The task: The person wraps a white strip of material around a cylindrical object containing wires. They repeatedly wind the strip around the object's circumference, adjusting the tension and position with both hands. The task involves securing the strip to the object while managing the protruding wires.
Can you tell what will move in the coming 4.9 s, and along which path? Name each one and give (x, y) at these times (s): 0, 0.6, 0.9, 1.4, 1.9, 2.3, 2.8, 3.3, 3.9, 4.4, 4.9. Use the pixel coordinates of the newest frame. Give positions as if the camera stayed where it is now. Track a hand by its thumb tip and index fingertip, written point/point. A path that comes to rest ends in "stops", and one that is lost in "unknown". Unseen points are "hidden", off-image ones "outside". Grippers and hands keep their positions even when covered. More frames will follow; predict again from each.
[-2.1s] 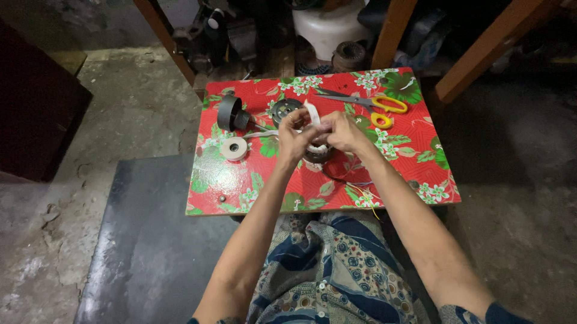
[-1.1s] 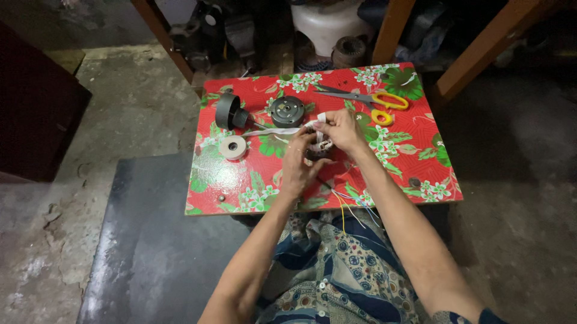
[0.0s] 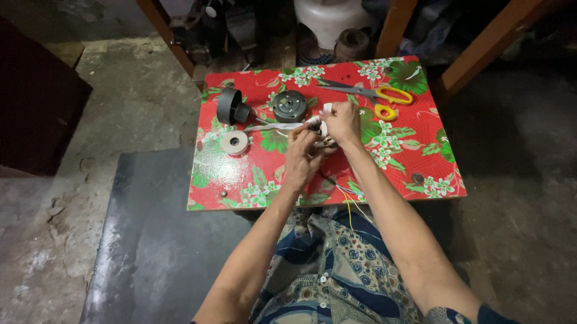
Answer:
white cloth strip: (326, 112) (326, 113) (326, 112) (324, 114) (326, 113) (327, 112) (321, 114) (322, 104) (324, 134) stops
left hand: (323, 153)/(322, 141) (327, 143)/(325, 139) (326, 143)/(323, 139) (321, 148)/(320, 143) (326, 147)/(324, 141) (323, 149)/(322, 142) (327, 140)/(316, 138) (325, 130)/(321, 126) (312, 127)/(313, 122) stops
right hand: (320, 113)/(327, 116) (319, 113)/(321, 115) (319, 112)/(321, 116) (319, 113)/(318, 119) (321, 110)/(324, 116) (322, 111)/(324, 114) (318, 120)/(316, 120) (319, 111)/(322, 110) (336, 154)/(331, 149) (337, 155)/(333, 149) (333, 152)/(332, 146)

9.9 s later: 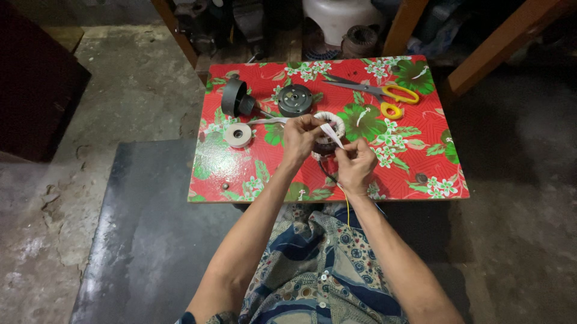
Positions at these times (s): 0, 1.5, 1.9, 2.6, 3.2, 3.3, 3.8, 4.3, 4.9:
white cloth strip: (331, 133) (329, 133) (326, 135) (322, 142) (323, 147) (323, 149) (333, 151) stops
left hand: (329, 125)/(327, 127) (327, 125)/(325, 127) (325, 127)/(324, 127) (322, 137)/(321, 136) (322, 147)/(325, 141) (325, 148)/(325, 143) (329, 151)/(329, 146) (328, 155)/(329, 149) (329, 156)/(332, 151)
right hand: (339, 147)/(344, 151) (337, 147)/(343, 149) (333, 148)/(336, 146) (339, 151)/(336, 145) (335, 149)/(346, 143) (339, 149)/(349, 138) (327, 137)/(327, 130) (326, 139)/(323, 133) (323, 139)/(318, 134)

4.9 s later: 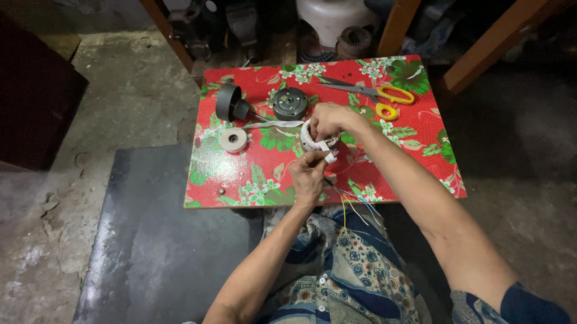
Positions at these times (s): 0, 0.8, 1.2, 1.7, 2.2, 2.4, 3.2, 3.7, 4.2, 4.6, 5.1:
white cloth strip: (328, 155) (331, 155) (333, 153) (325, 134) (325, 129) (326, 128) (330, 117) (333, 117) (338, 114) (335, 122) (333, 129)
left hand: (325, 158)/(328, 154) (326, 158)/(327, 153) (328, 159)/(331, 151) (334, 156)/(332, 149) (329, 160)/(324, 146) (333, 165)/(325, 147) (328, 130)/(324, 122) (335, 125)/(328, 122) (335, 120)/(330, 118) (337, 120)/(332, 121) (340, 149)/(319, 104)
right hand: (319, 142)/(314, 136) (323, 135)/(315, 135) (324, 135)/(317, 130) (325, 104)/(321, 102) (326, 99)/(327, 93) (327, 97)/(329, 91) (336, 93)/(342, 85) (334, 95)/(346, 87) (342, 96)/(349, 85) (335, 129)/(336, 114) (333, 124)/(333, 122)

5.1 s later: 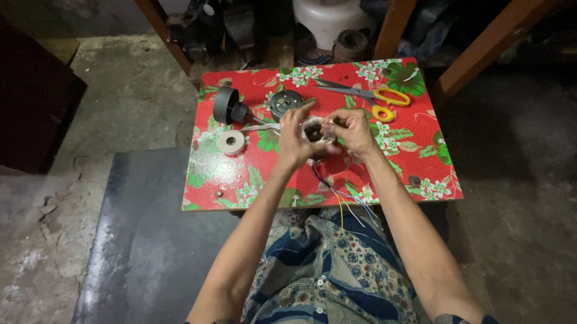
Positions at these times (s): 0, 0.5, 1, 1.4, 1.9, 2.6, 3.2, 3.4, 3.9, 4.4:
white cloth strip: (325, 131) (321, 133) (320, 133) (322, 134) (323, 133) (321, 146) (315, 158) (315, 152) stops
left hand: (333, 152)/(311, 107) (328, 156)/(311, 114) (323, 162)/(314, 119) (322, 162)/(314, 117) (321, 162)/(315, 120) (323, 157)/(321, 145) (312, 156)/(320, 147) (316, 151)/(321, 145) stops
right hand: (325, 127)/(325, 125) (318, 121)/(322, 128) (316, 117)/(319, 122) (318, 114)/(321, 120) (318, 114)/(321, 120) (325, 147)/(325, 146) (330, 156)/(333, 140) (325, 155)/(326, 146) stops

